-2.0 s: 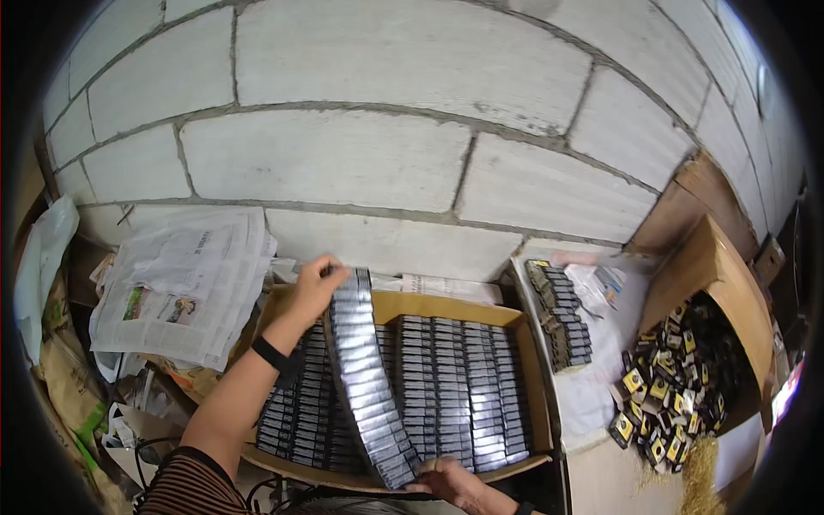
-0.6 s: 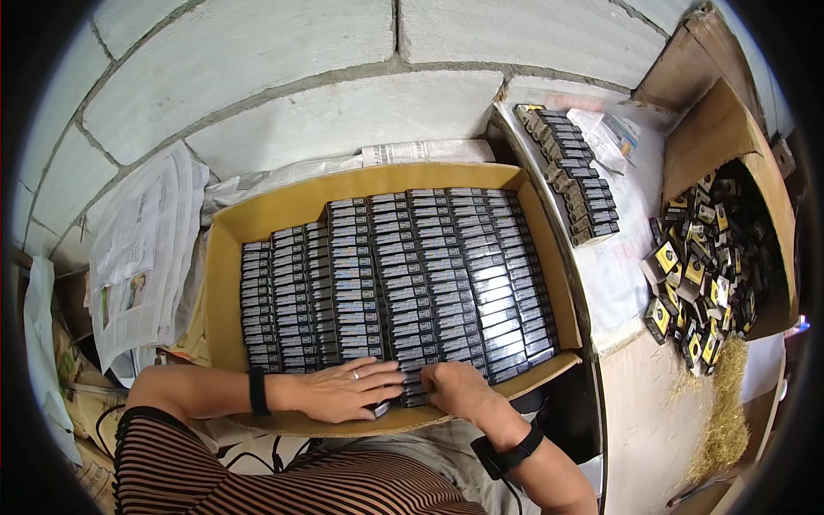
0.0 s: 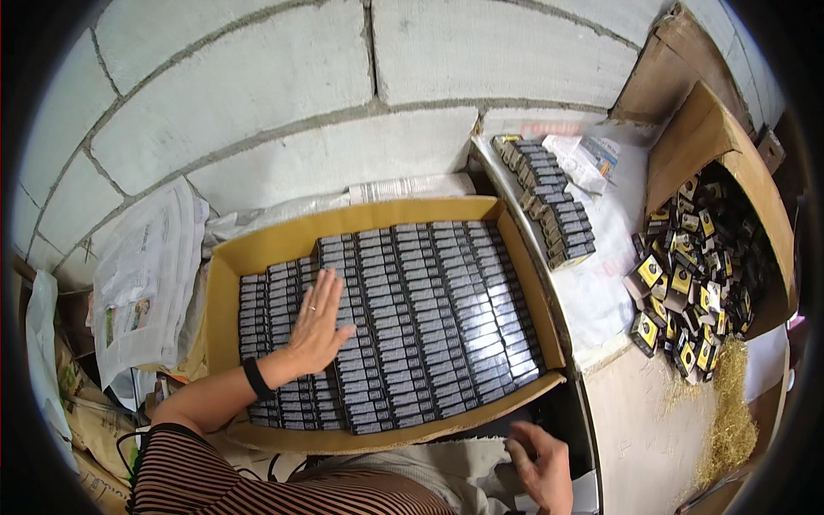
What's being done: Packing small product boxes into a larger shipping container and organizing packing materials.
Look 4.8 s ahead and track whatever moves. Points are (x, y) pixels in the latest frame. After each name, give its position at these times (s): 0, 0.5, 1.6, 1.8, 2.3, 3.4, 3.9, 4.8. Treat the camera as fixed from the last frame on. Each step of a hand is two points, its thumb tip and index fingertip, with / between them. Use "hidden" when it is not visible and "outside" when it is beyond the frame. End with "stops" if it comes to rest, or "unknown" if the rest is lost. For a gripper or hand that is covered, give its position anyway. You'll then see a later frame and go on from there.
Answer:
long row of small black boxes: (352, 330) (445, 415) stops
small black and yellow box: hidden hidden (637, 331) (625, 356) (544, 469) (490, 500) (508, 503) (537, 505)
left hand: (360, 337)/(344, 287) (332, 262)/(333, 256) (622, 349)/(636, 338) (623, 363)/(645, 344) (548, 472)/(564, 450) (495, 494)/(513, 482) (507, 499)/(522, 498) (521, 438)/(536, 423)
right hand: (508, 443)/(511, 426) (513, 476)/(517, 461) (637, 390)/(653, 374) (645, 408)/(663, 397) (622, 489)/(644, 482) outside/(551, 514) outside/(526, 511) outside/(565, 508)

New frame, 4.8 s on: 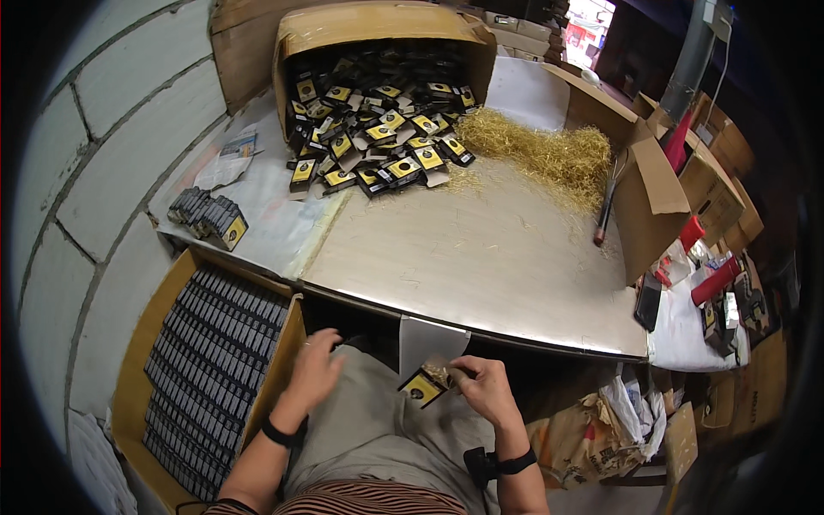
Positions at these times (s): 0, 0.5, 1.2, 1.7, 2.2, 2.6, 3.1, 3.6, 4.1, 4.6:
small black and yellow box: (424, 385) (421, 403) (396, 395) (402, 404) (407, 405) (407, 410) (397, 403) (391, 404) (411, 396) (410, 372)
left hand: (342, 358)/(338, 338) (428, 417)/(429, 377) (408, 391)/(393, 356) (396, 381)/(396, 372) (400, 380)/(403, 374) (405, 417)/(414, 381) (406, 409)/(394, 363) (400, 398)/(389, 348) (420, 385)/(408, 333) (422, 353)/(422, 333)
right hand: (460, 372)/(454, 362) (438, 331)/(445, 306) (414, 366)/(401, 359) (425, 365)/(426, 368) (434, 367)/(435, 374) (429, 365)/(425, 376) (412, 384)/(403, 373) (410, 386)/(405, 377) (421, 371)/(420, 362) (446, 359)/(441, 342)

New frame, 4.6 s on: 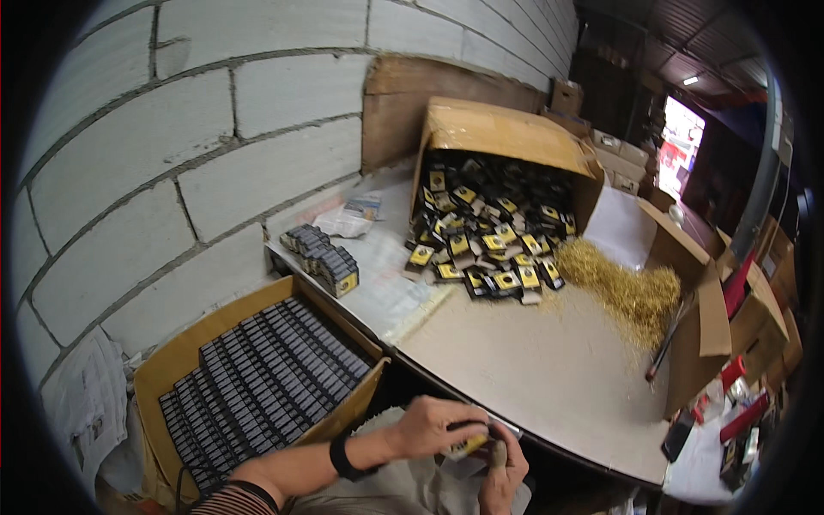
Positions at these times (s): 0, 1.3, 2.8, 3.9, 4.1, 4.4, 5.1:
small black and yellow box: (466, 442) (350, 282) stops
small black and yellow box: (420, 256) (444, 286) (401, 454) (444, 475) (452, 463) stops
left hand: (481, 430)/(486, 415) (435, 300)/(444, 287) (405, 467)/(406, 453) (437, 488)/(446, 475) (441, 471)/(449, 437) (452, 472)/(456, 437) (463, 451)/(469, 417)
right hand: (494, 440)/(494, 426) (532, 348)/(542, 327) (514, 381)/(533, 357) (476, 467)/(476, 457) (497, 445)/(490, 426) (481, 444)/(472, 416) (475, 441)/(465, 435)

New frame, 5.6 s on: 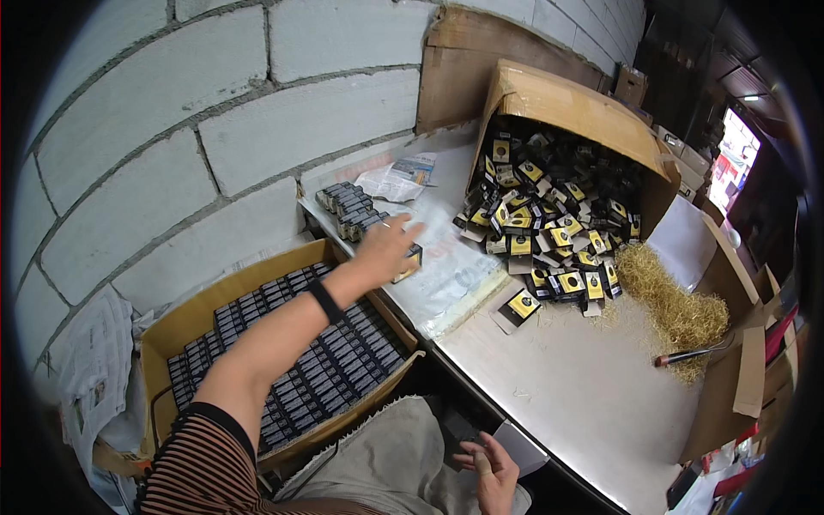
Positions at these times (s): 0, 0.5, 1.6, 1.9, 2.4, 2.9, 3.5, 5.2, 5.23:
small black and yellow box: (520, 306) (520, 306) (526, 300) (527, 298) (454, 448) (441, 485) (447, 495) (506, 458) (516, 453)
left hand: (416, 256)/(417, 234) (352, 335)/(348, 334) (534, 331)/(517, 314) (519, 309)/(514, 308) (457, 449)/(469, 424) (453, 483)/(453, 480) (442, 494)/(458, 485) (507, 453)/(532, 419) (503, 451)/(526, 419)
right hand: (479, 451)/(481, 433) (475, 467)/(474, 454) (633, 312)/(647, 311) (586, 355)/(607, 342) (585, 432)/(611, 407) (513, 431)/(538, 412) (508, 473)/(513, 447) (551, 454)/(550, 449) (550, 454)/(550, 449)

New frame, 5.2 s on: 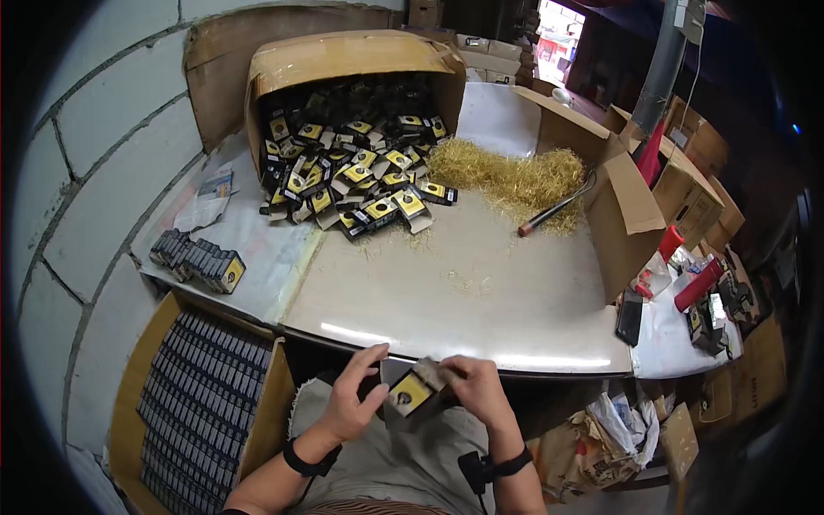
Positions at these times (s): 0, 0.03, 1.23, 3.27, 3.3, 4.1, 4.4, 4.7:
small black and yellow box: (412, 391) (419, 383) (394, 423) (267, 254) stops
small black and yellow box: hidden hidden hidden (346, 422) (349, 425) (404, 452) (404, 446) (396, 445)
left hand: (392, 389)/(391, 348) (388, 389)/(388, 350) (398, 432)/(370, 371) (350, 420)/(352, 403) (351, 424)/(352, 409) (397, 457)/(407, 442) (396, 453)/(408, 433) (399, 451)/(406, 432)
right hand: (450, 366)/(447, 362) (450, 367)/(447, 362) (402, 404)/(397, 399) (428, 305)/(434, 287) (432, 303)/(439, 284) (422, 389)/(426, 359) (446, 425)/(438, 411) (405, 449)/(394, 438)

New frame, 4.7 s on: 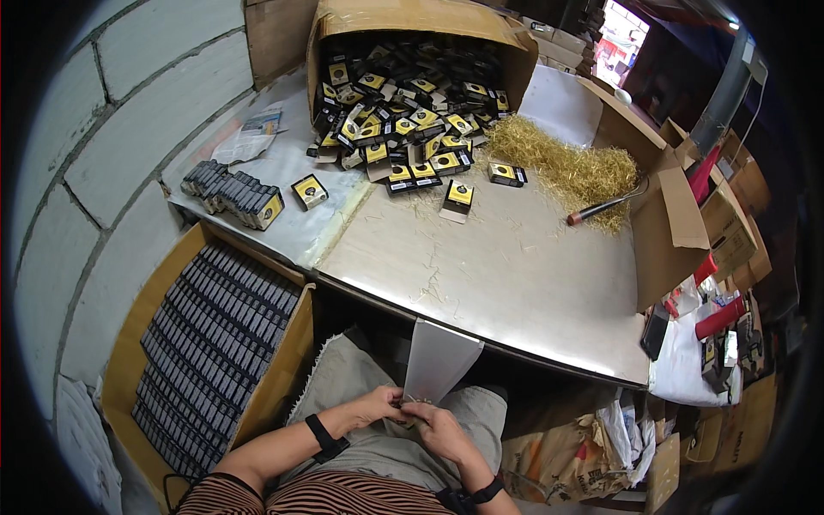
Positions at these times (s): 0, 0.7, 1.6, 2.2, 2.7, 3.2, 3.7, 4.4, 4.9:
small black and yellow box: (309, 192) (309, 192) (309, 192) (309, 192) (290, 217) stops
small black and yellow box: (406, 412) (413, 405) (422, 384) (278, 206) (276, 215) stops
small black and yellow box: (458, 197) (458, 197) (458, 197) (458, 197) (458, 197) (458, 197) (451, 219) (425, 231) (365, 396)
left hand: (407, 419)/(418, 401) (416, 418)/(411, 384) (439, 367)/(443, 339) (291, 209)/(286, 186) (256, 240)/(256, 226) (410, 215)/(405, 202) (438, 232)/(433, 223) (429, 249)/(417, 199) (368, 400)/(368, 383)
right hand: (417, 418)/(407, 405) (432, 376)/(416, 351) (443, 366)/(439, 344) (324, 237)/(347, 222) (297, 213)/(314, 236) (548, 202)/(556, 204) (519, 259)/(523, 241) (494, 247)/(511, 225) (474, 294)/(479, 267)

